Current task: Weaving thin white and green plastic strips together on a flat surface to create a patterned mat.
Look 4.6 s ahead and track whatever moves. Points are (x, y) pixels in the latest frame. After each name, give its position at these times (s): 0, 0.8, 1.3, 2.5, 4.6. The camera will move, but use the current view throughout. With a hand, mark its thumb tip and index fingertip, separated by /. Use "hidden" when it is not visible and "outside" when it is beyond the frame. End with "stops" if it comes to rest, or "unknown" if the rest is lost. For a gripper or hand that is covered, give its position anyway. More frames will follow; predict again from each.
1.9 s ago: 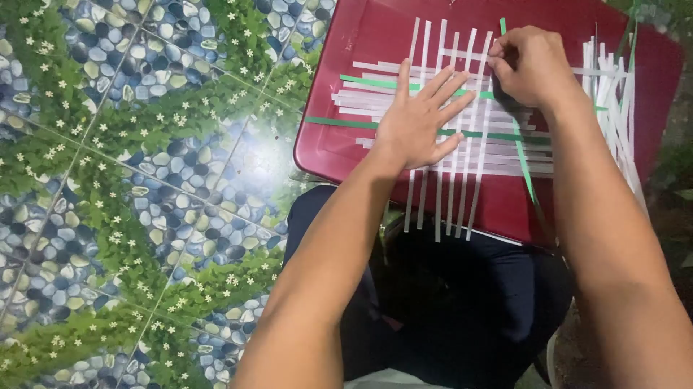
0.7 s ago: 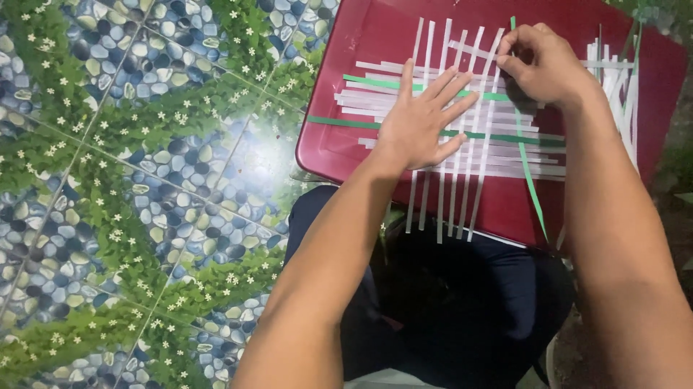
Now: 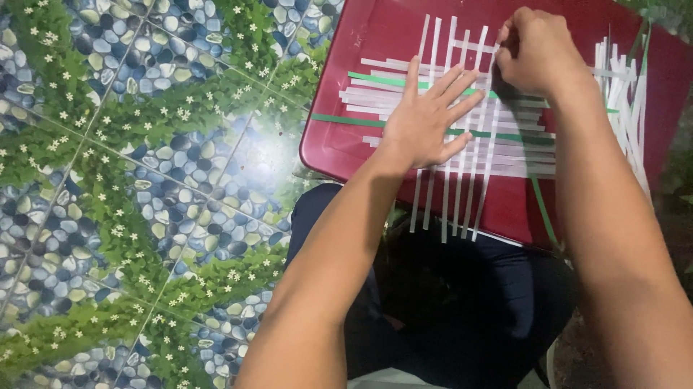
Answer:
white plastic strip: (541, 58) (545, 57) (550, 58) (551, 24) hidden
left hand: (476, 137)/(487, 89) (474, 138)/(476, 97) (473, 139)/(483, 93) (474, 139)/(482, 93) (479, 138)/(489, 90)
right hand: (507, 47)/(506, 44) (466, 40)/(459, 38) (468, 30)/(466, 16) (453, 35)/(464, 32) unknown

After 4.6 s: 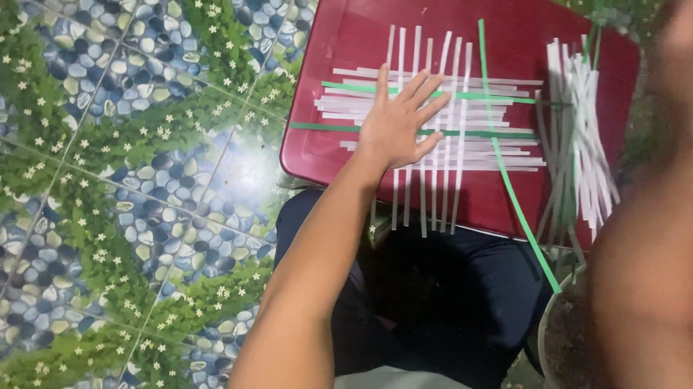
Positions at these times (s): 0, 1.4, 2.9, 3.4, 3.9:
white plastic strip: hidden hidden (561, 199) (554, 187) (571, 183)
long green plastic strip: (501, 162) (478, 165) (480, 234) stops
woven mat of white and green strips: (424, 123) (424, 123) (414, 171) (418, 168) (418, 168)
left hand: (447, 135)/(452, 91) (447, 136)/(453, 93) (448, 189)/(467, 152) (447, 189)/(467, 157) (448, 190)/(468, 158)

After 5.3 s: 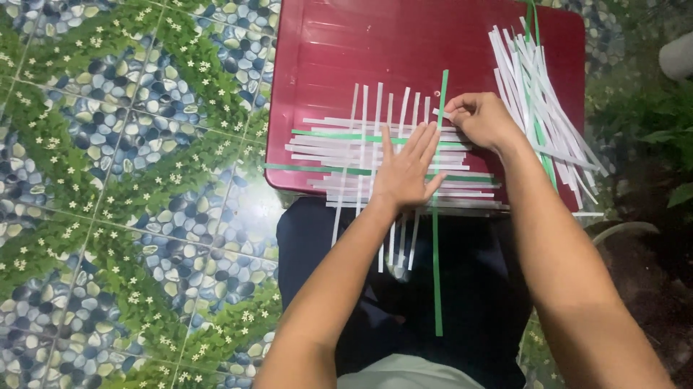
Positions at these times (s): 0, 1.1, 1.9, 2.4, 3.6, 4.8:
white plastic strip: (524, 143) (514, 133) (509, 131) (499, 140) (501, 139) (484, 131)
right hand: (454, 121)/(444, 116) (449, 122)/(445, 105) (449, 114)/(444, 94) (448, 117)/(450, 90) (445, 120)/(457, 102) (444, 114)/(455, 95)

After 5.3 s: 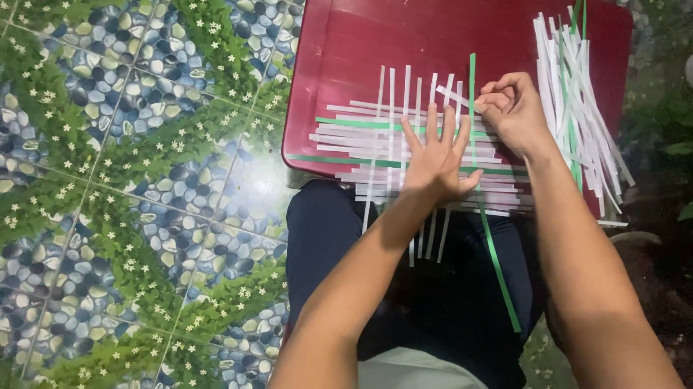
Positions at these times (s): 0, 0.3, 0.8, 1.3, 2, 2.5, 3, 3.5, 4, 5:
long green plastic strip: (480, 197) (480, 197) (480, 197) (480, 197) (480, 197) (480, 197) (480, 197) (480, 197) (505, 189) (480, 184)
left hand: (485, 173)/(468, 117) (485, 173)/(468, 117) (486, 173)/(468, 117) (485, 172)/(467, 117) (482, 174)/(472, 119) (479, 172)/(471, 121) (479, 170)/(470, 120) (475, 167)/(469, 121) (473, 165)/(467, 122) (481, 161)/(481, 127)
right hand: (479, 106)/(498, 87) (479, 106)/(496, 87) (480, 105)/(496, 87) (478, 103)/(491, 89) (487, 107)/(490, 95) (483, 105)/(492, 97) (472, 106)/(475, 81) (500, 132)/(501, 119) (501, 213)/(512, 196) (474, 226)/(471, 210)

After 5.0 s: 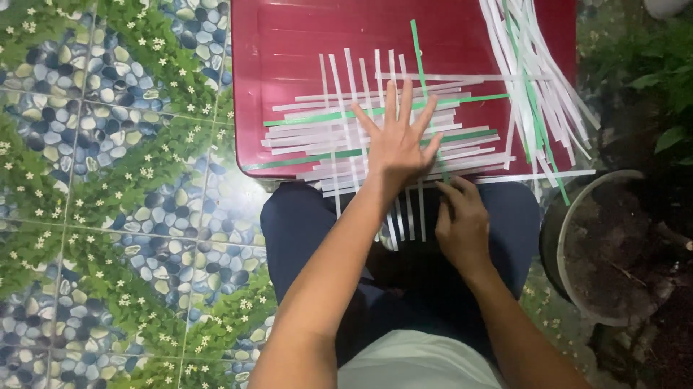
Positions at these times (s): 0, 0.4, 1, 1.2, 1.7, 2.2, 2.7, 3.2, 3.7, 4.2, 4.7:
white plastic strip: (466, 78) (466, 78) (466, 78) (466, 78) (463, 78) (463, 77) (452, 67) (440, 67) (443, 67) (442, 68) (440, 73)
left hand: (440, 133)/(435, 99) (438, 134)/(435, 99) (437, 135)/(432, 98) (440, 135)/(435, 97) (442, 137)/(434, 94) (442, 138)/(434, 94) (441, 138)/(434, 95) (437, 139)/(424, 113) (436, 134)/(428, 103) stops
right hand: (446, 199)/(440, 184) (442, 193)/(442, 172) (442, 195)/(444, 173) (484, 159)/(476, 149) (462, 80)/(463, 70) (470, 76)/(470, 76) (457, 65)/(452, 63) (380, 72)/(380, 61) (364, 80)/(353, 47) (365, 71)/(350, 54) (362, 68)/(357, 63)

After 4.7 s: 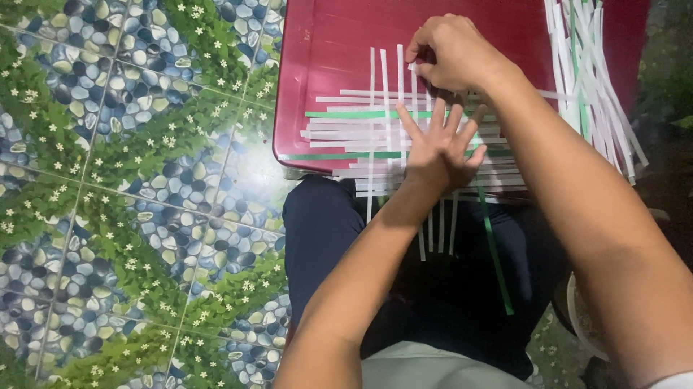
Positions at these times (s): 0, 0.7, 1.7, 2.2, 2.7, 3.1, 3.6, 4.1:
white plastic strip: (500, 85) (501, 83) (506, 68) (505, 67) (498, 76) (500, 77) (506, 71) (498, 55)
left hand: (484, 149)/(478, 113) (484, 148)/(478, 112) (491, 144)/(482, 105) (492, 146)/(484, 103) (489, 143)/(479, 108) (483, 141)/(473, 118) (483, 142)/(469, 117) (480, 148)/(458, 141)
right hand: (417, 68)/(412, 62) (426, 61)/(413, 53) (415, 58)/(408, 68) (421, 50)/(403, 44) (423, 50)/(408, 51) (418, 52)/(406, 56) (417, 57)/(407, 61) (415, 63)/(410, 59)

